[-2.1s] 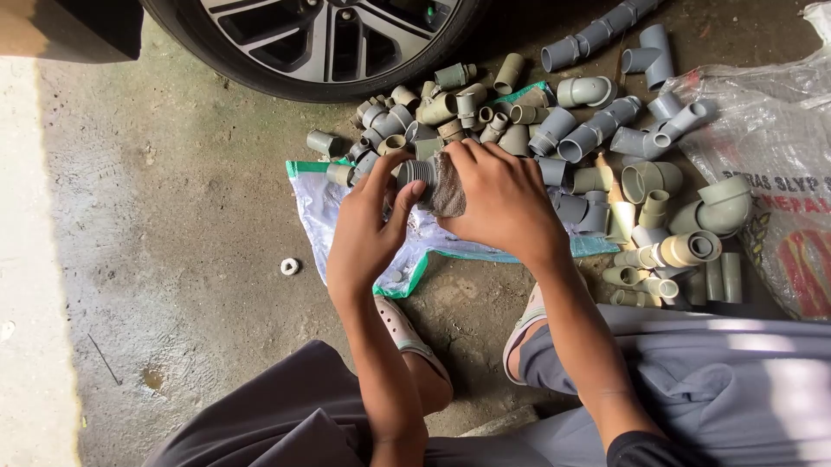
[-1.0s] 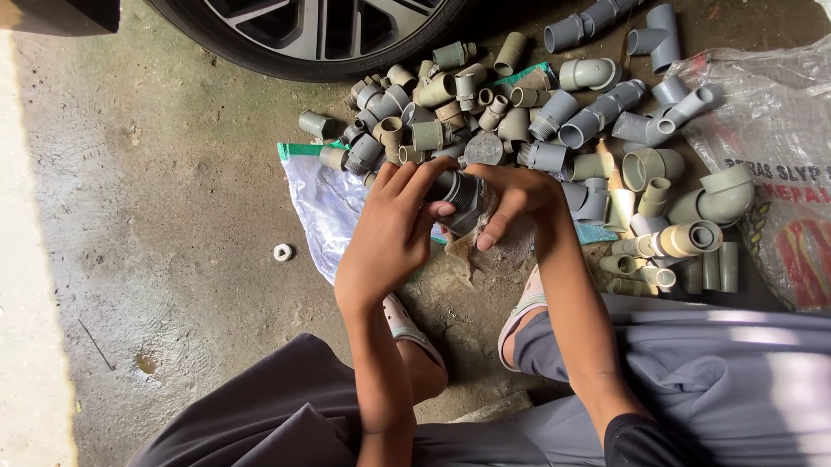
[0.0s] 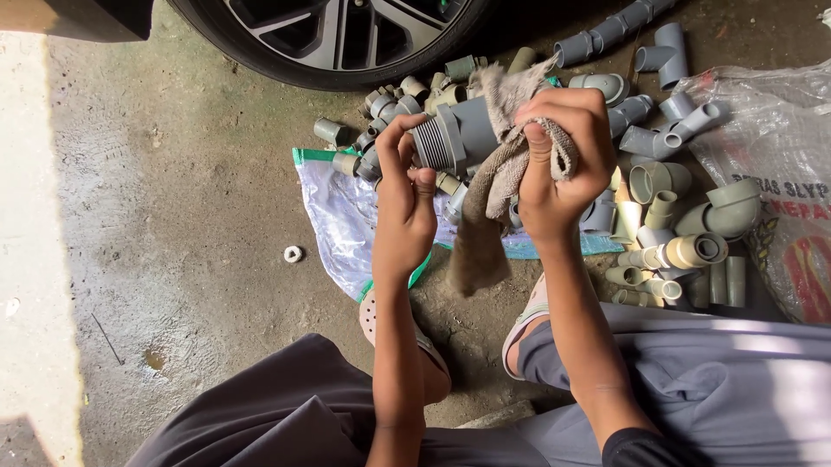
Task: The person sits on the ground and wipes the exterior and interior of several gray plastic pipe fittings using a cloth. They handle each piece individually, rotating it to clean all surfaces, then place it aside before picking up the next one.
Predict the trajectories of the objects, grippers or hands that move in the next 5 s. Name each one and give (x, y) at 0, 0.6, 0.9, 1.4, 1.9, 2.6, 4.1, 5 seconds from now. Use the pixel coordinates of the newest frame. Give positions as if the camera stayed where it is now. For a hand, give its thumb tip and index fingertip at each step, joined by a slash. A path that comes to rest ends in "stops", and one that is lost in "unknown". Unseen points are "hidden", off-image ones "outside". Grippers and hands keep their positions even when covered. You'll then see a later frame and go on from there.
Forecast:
gray threaded pipe adapter: (461, 135) (441, 111) (459, 102) (448, 134) (484, 142) (464, 113) (448, 148) (465, 218)
dirty gray-beige cloth: (515, 158) (498, 154) (501, 146) (487, 140) (564, 104) (493, 147) (492, 192) (492, 180)
left hand: (423, 163)/(414, 116) (441, 158)/(414, 117) (427, 176)/(438, 118) (428, 189)/(445, 120) (457, 166)/(449, 126) (459, 158)/(445, 113) (469, 181)/(424, 118) (421, 142)/(473, 161)
right hand: (533, 121)/(525, 119) (483, 146)/(529, 163) (517, 154)/(542, 105) (451, 152)/(466, 113) (585, 75)/(598, 67) (464, 124)/(468, 116) (479, 111)/(463, 117) (443, 185)/(450, 187)

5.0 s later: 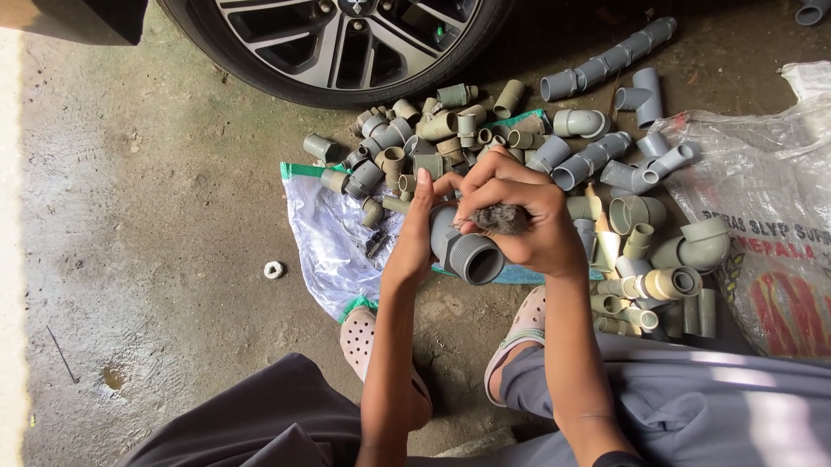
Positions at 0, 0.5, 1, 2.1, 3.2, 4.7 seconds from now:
gray threaded pipe adapter: (464, 249) (454, 246) (429, 225) (392, 182) (430, 200) (440, 222)
dirty gray-beige cloth: (500, 218) (483, 219) (493, 221) (462, 205) (550, 187) (498, 197)
left hand: (423, 172)/(472, 193) (439, 182)/(462, 193) (425, 177)/(456, 181) (336, 204)/(345, 186) (389, 173)/(392, 149) (407, 170)/(428, 156)
right hand: (450, 220)/(457, 222) (445, 216)/(447, 220) (468, 218)/(447, 204) (435, 194)/(459, 186) (525, 175)/(561, 143) (492, 187)/(469, 172)

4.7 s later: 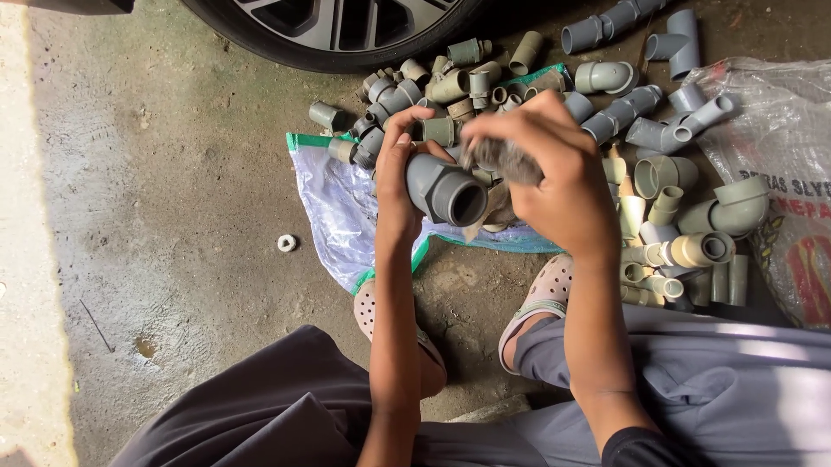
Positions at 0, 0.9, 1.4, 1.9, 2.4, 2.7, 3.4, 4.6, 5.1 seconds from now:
gray threaded pipe adapter: (444, 191) (422, 140) (414, 134) (439, 117) (433, 116) (439, 124) (420, 122) (448, 135) (437, 149)
dirty gray-beige cloth: (504, 161) (472, 167) (504, 140) (500, 133) (485, 132) (494, 134) (511, 121) (523, 144) (534, 159)
left hand: (407, 135)/(430, 118) (390, 155)/(389, 135) (366, 147)/(370, 122) (401, 121)/(401, 107) (406, 118)/(390, 106) (422, 116)/(393, 101) (371, 125)/(356, 105) (455, 157)/(391, 94) (426, 172)/(349, 91)
right hand: (498, 150)/(470, 133) (470, 155)/(448, 152) (482, 131)/(484, 107) (471, 121)/(484, 88) (470, 104)/(454, 105) (470, 103)/(466, 107) (486, 100)/(492, 86) (530, 120)/(509, 106) (487, 157)/(492, 139)

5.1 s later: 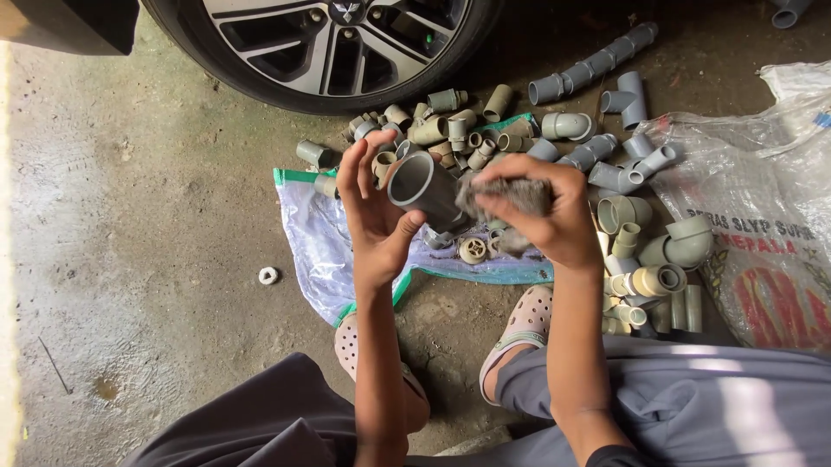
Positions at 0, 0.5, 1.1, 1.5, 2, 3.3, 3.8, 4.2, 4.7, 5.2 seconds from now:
gray threaded pipe adapter: (428, 191) (409, 185) (418, 174) (414, 171) (404, 164) (374, 241) (333, 241) (336, 250) (317, 258) (343, 244)
dirty gray-beige cloth: (512, 201) (492, 198) (498, 191) (480, 200) (478, 184) (416, 254) (398, 260) (398, 269) (398, 282) (398, 294)
left hand: (418, 210)/(353, 141) (369, 188)/(338, 135) (386, 177)/(380, 145) (378, 171)/(367, 141) (371, 173)/(396, 145) (332, 181)/(384, 155) (286, 186)/(296, 148) (294, 190)/(268, 149) (272, 192)/(226, 149) (301, 230)/(246, 207)
right hand: (472, 198)/(475, 184) (479, 177)/(473, 163) (484, 163)/(476, 149) (469, 190)/(474, 165) (456, 171)/(464, 162) (424, 243)/(385, 240) (400, 264)/(358, 253) (393, 264)/(364, 276) (329, 294)/(344, 289) (364, 265)/(365, 269)

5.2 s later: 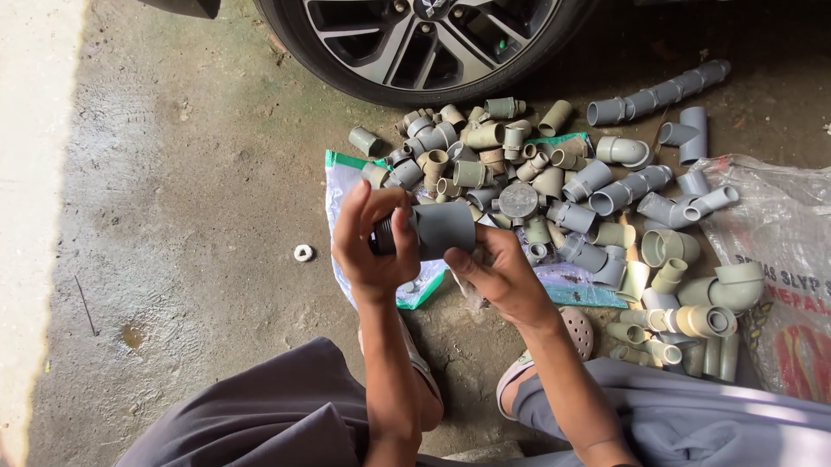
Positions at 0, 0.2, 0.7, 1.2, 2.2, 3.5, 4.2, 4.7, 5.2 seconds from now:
gray threaded pipe adapter: (432, 230) (449, 230) (522, 195) (529, 188) (561, 184) (543, 182) (563, 176) (532, 184) (544, 185)
dirty gray-beige cloth: (473, 288) (481, 287) (520, 246) (527, 248) (561, 244) (565, 245) (578, 256) (559, 260) (568, 260)
left hand: (399, 210)/(357, 178) (401, 227)/(371, 206) (476, 201)/(486, 167) (483, 189)/(492, 186) (499, 186)/(521, 157) (503, 197)/(505, 157) (524, 204)/(502, 150) (489, 194)/(488, 146) (501, 196)/(500, 164)
right hand: (445, 254)/(441, 258) (452, 246)/(456, 267) (531, 203)/(534, 214) (567, 189)/(551, 228) (584, 180)/(580, 209) (594, 178)/(565, 222) (560, 192)/(577, 208) (530, 214)/(539, 204) (547, 222)/(551, 222)

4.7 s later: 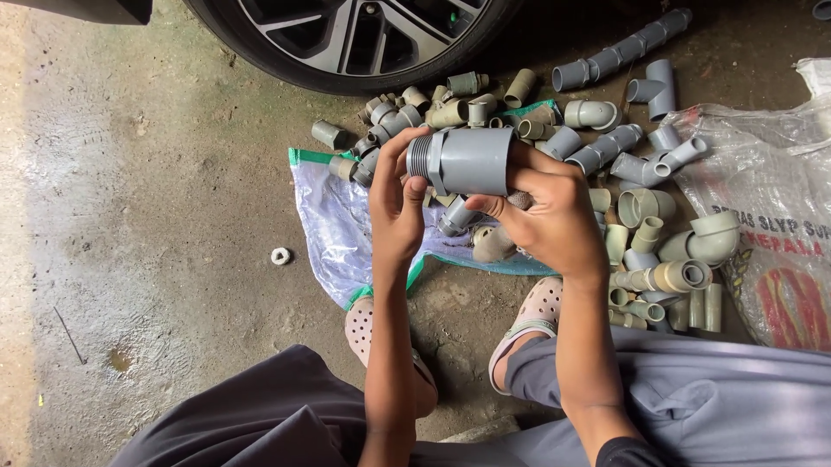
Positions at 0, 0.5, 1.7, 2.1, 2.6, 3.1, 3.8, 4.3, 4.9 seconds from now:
gray threaded pipe adapter: (462, 161) (480, 160) (438, 186) (412, 170) (397, 171) (440, 188) (427, 159) (439, 179) (422, 173)
dirty gray-beige cloth: (497, 236) (516, 235) hidden (520, 249) (518, 199) (537, 201) (488, 197) (517, 157) (476, 181)
left hand: (419, 176)/(417, 126) (438, 177)/(428, 143) (393, 190)/(403, 157) (370, 187)/(364, 155) (372, 183)/(366, 140) (392, 184)/(402, 157) (395, 163)/(418, 143) (407, 155)/(441, 144) (376, 157)/(411, 137)
right hand: (461, 192)/(471, 180) (490, 197)/(495, 198) (453, 219)/(457, 228) (494, 208)/(462, 188) (533, 165)/(500, 139) (577, 163)/(549, 141) (464, 182)/(447, 161) (537, 132)/(516, 103) (467, 165)/(458, 144)

